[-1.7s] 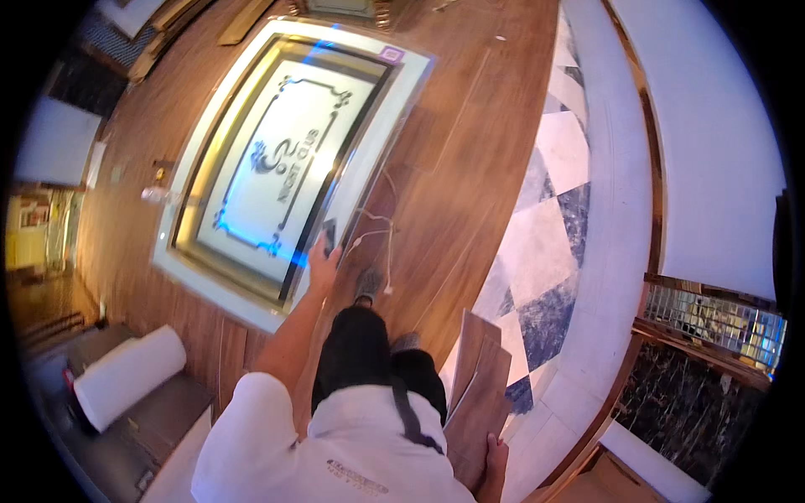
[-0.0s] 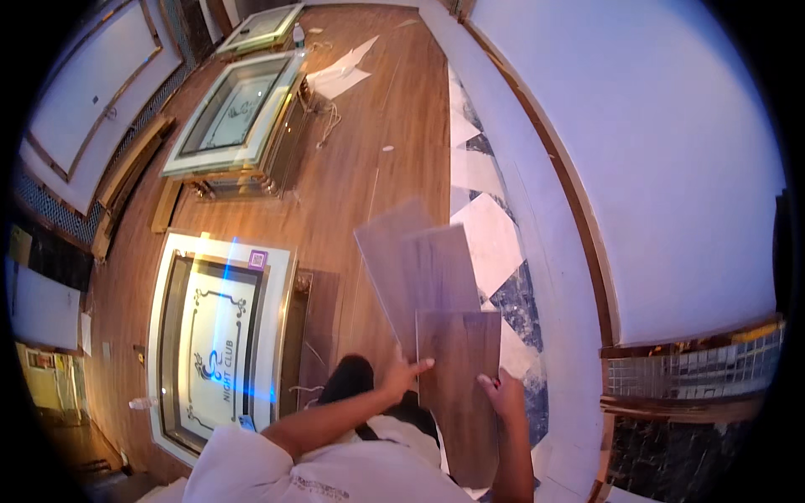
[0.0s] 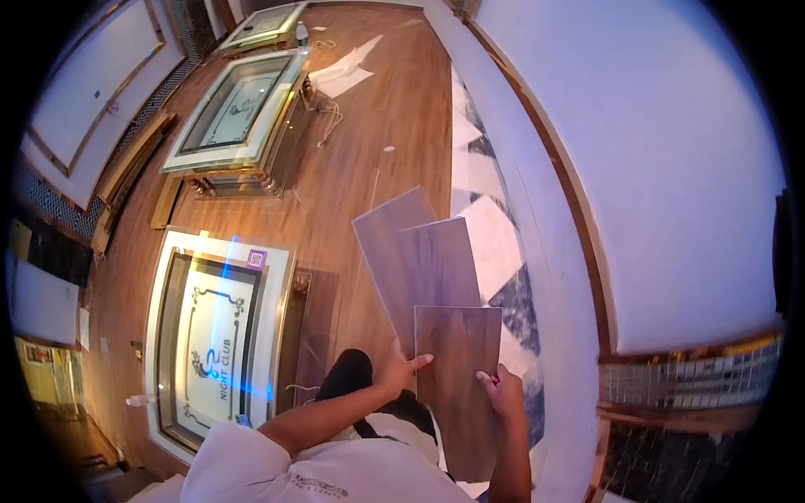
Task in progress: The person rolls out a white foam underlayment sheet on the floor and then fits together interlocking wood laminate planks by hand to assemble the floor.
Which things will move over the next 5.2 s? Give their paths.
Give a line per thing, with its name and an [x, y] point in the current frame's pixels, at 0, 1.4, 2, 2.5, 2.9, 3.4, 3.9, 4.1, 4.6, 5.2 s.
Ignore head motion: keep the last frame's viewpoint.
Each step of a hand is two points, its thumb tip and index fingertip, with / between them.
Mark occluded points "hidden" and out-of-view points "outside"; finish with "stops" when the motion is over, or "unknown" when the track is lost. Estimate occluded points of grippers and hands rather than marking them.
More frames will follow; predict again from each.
bunch of cut wood laminate planks: [440, 314] [473, 81] [444, 55] [434, 68] [431, 91] [424, 107] [427, 91] stops
white foam underlayment sheet: [342, 73] [342, 73] [342, 73] [342, 73] [342, 73] [342, 73] [342, 73] [339, 75] [362, 71] [425, 71]
red marker pen: [494, 379] [449, 91] [416, 51] [418, 62] [418, 75] [417, 89] [416, 100] [414, 98] [418, 86] hidden
left hand: [430, 364]/[414, 345] [479, 57]/[493, 56] [456, 47]/[464, 49] [449, 74]/[450, 75] [444, 102]/[444, 104] [438, 117]/[439, 118] [405, 86]/[405, 85] [363, 86]/[358, 82] [378, 76]/[376, 73] [410, 85]/[414, 83]
right hand: [478, 375]/[493, 379] [462, 102]/[462, 103] [430, 63]/[428, 63] [424, 72]/[422, 69] [422, 92]/[420, 89] [422, 104]/[418, 103] [424, 102]/[420, 102] [426, 99]/[423, 99] [422, 88]/[420, 90] [461, 94]/[464, 95]

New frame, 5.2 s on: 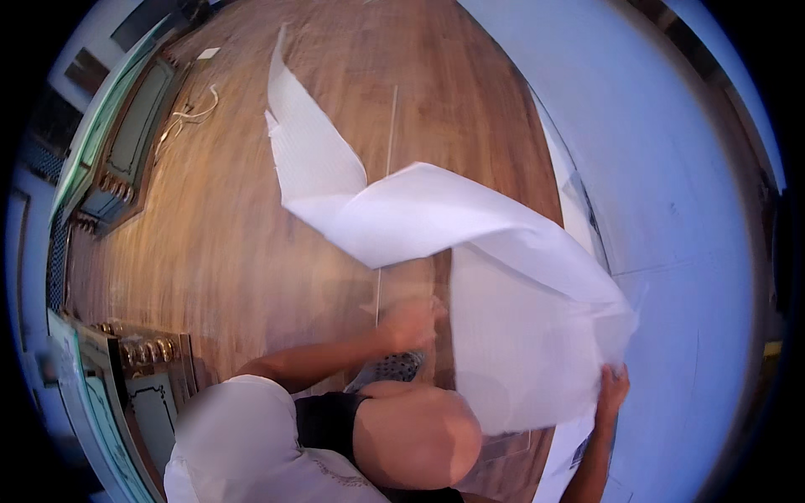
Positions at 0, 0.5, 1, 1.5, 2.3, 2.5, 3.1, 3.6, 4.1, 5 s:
white foam underlayment sheet: [484, 251] [574, 346] [601, 394] [611, 424] [526, 491] [525, 477] [542, 437] [550, 442] [577, 438] [609, 451]
left hand: [431, 337]/[442, 314] [464, 253]/[475, 214] [514, 270]/[534, 240] [572, 218]/[577, 217] [559, 271]/[559, 274] [547, 288]/[546, 289] [571, 326]/[572, 329] [565, 334]/[568, 330] [598, 373]/[604, 377] [572, 378]/[577, 380]
right hand: [604, 369]/[609, 364] [625, 498]/[626, 495] outside outside outside outside outside outside [568, 488]/[579, 482] outside

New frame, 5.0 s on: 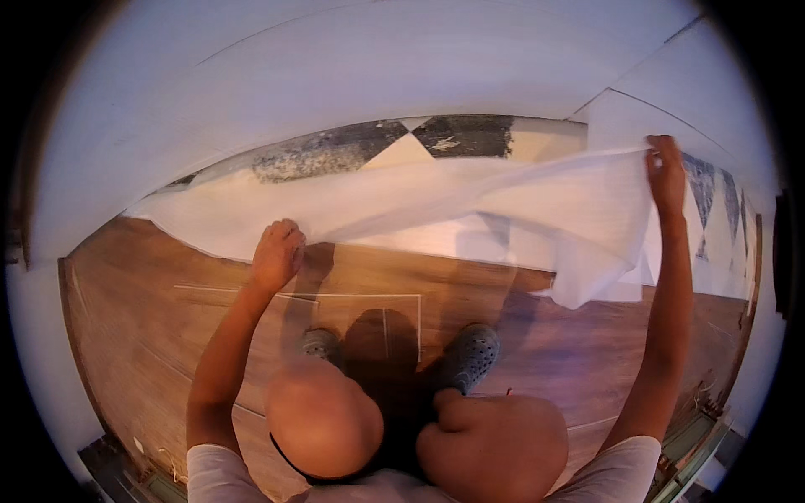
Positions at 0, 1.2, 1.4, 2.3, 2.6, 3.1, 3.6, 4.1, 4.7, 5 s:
white foam underlayment sheet: [421, 201] [490, 274] [481, 282] [532, 233] [567, 217] [542, 209] [492, 214] [463, 214] [536, 212] [478, 210]
left hand: [299, 250]/[300, 244] [309, 240]/[325, 210] [300, 249]/[311, 215] [332, 223]/[353, 190] [361, 214]/[383, 184] [428, 198]/[449, 179] [469, 211]/[487, 193] [417, 214]/[422, 190] [398, 201]/[403, 179] [368, 196]/[374, 175]
right hand: [652, 158]/[651, 144] [581, 252]/[590, 233] [607, 263]/[616, 258] [621, 212]/[636, 206] [588, 253]/[606, 241] [612, 206]/[626, 201] [579, 213]/[591, 199] [576, 218]/[588, 203] [590, 209]/[603, 200] [581, 202]/[593, 192]

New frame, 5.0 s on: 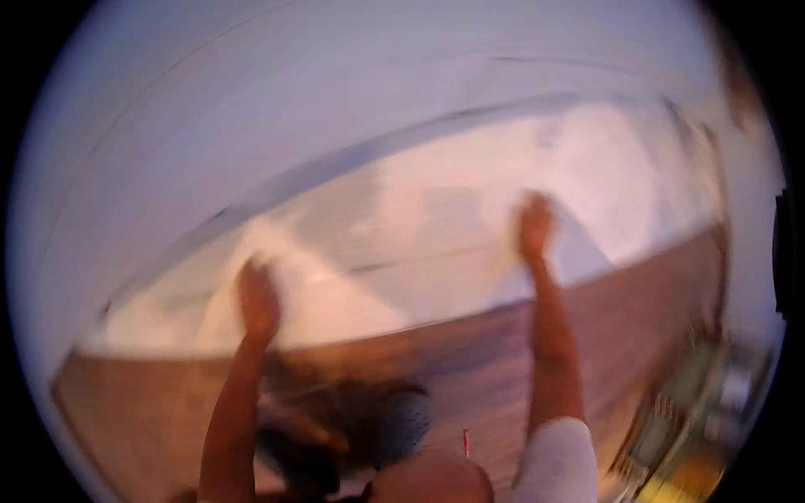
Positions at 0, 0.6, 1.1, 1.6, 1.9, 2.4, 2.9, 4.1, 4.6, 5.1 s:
white foam underlayment sheet: [409, 239] [378, 234] [386, 233] [448, 236] [483, 226] stops
left hand: [269, 286]/[268, 263] [238, 264]/[216, 253] [239, 266]/[213, 263] [245, 273]/[225, 266] [240, 301]/[228, 281] [259, 304]/[254, 280] [257, 307]/[251, 282] [199, 410]/[191, 402] outside outside
right hand: [525, 209]/[539, 192] [541, 224]/[553, 205] [540, 223]/[552, 207] [483, 298]/[498, 277] [439, 352]/[452, 333] [500, 276]/[523, 261] [521, 248]/[545, 235] [386, 364]/[383, 342] [330, 334]/[320, 318] [426, 360]/[423, 341]

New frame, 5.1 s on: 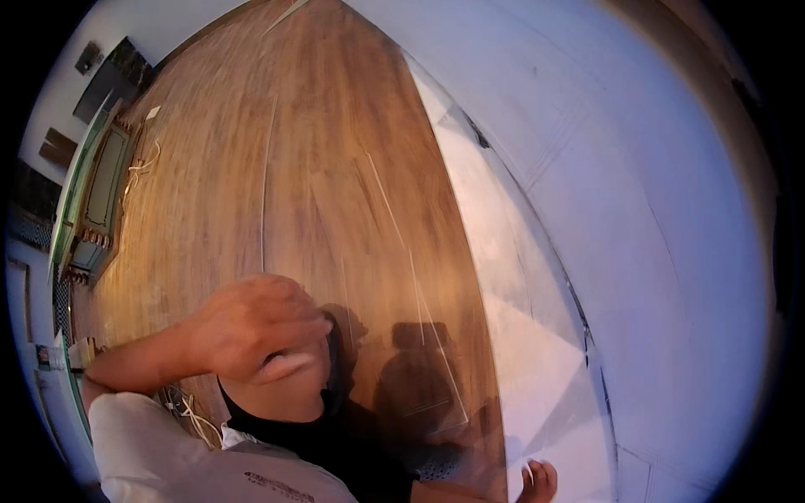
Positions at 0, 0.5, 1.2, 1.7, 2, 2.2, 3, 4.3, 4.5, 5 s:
left hand: [301, 356]/[314, 330] [257, 315]/[257, 305] [256, 433]/[264, 427] [106, 367]/[118, 370] [100, 269]/[113, 272] [98, 94]/[108, 102] [100, 73]/[102, 78] [114, 54]/[115, 59] [111, 61]/[112, 66] [96, 89]/[97, 93]
right hand: [545, 481]/[542, 472] [551, 474]/[535, 486] outside [462, 424]/[482, 402] [362, 112]/[394, 132] outside [184, 17]/[186, 18] [161, 24]/[163, 24] [157, 28]/[159, 28] [119, 56]/[119, 57]

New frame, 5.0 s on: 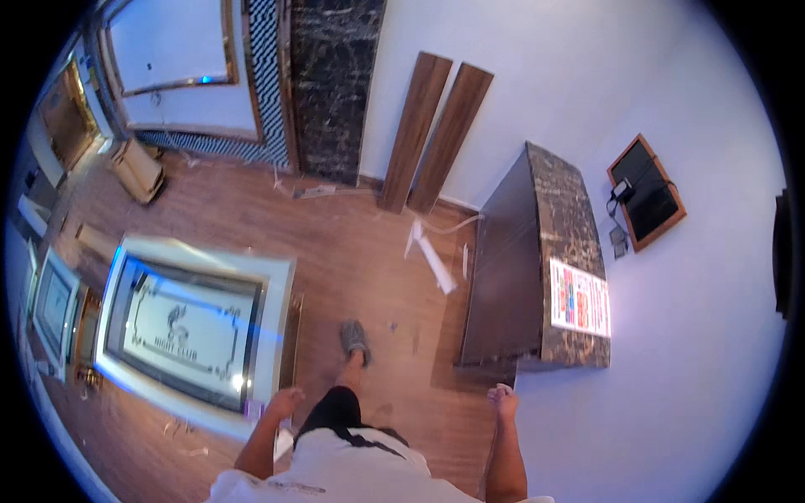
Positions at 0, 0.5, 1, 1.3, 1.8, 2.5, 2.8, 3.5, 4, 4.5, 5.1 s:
long wood laminate plank: [414, 132] [414, 132] [414, 132] [414, 120] [412, 127] [438, 146] [441, 138] [365, 141] [273, 406] outside outside
long wood laminate plank: [449, 138] [449, 138] [449, 138] [449, 138] [461, 139] [452, 136] [450, 125] [369, 123] [272, 401] outside outside
left hand: [304, 396]/[302, 392] [351, 222]/[348, 222] [408, 100]/[404, 101] [413, 71]/[402, 72] [415, 76]/[412, 80] [436, 86]/[431, 91] [432, 82]/[425, 88] [399, 127]/[381, 136] outside unknown
right hand: [495, 389]/[491, 390] [462, 296]/[460, 300] [483, 147]/[482, 152] [478, 116]/[482, 119] [479, 113]/[476, 117] [456, 124]/[463, 127] [453, 112]/[456, 112] [381, 142]/[370, 141] [284, 437]/[274, 446] outside outside

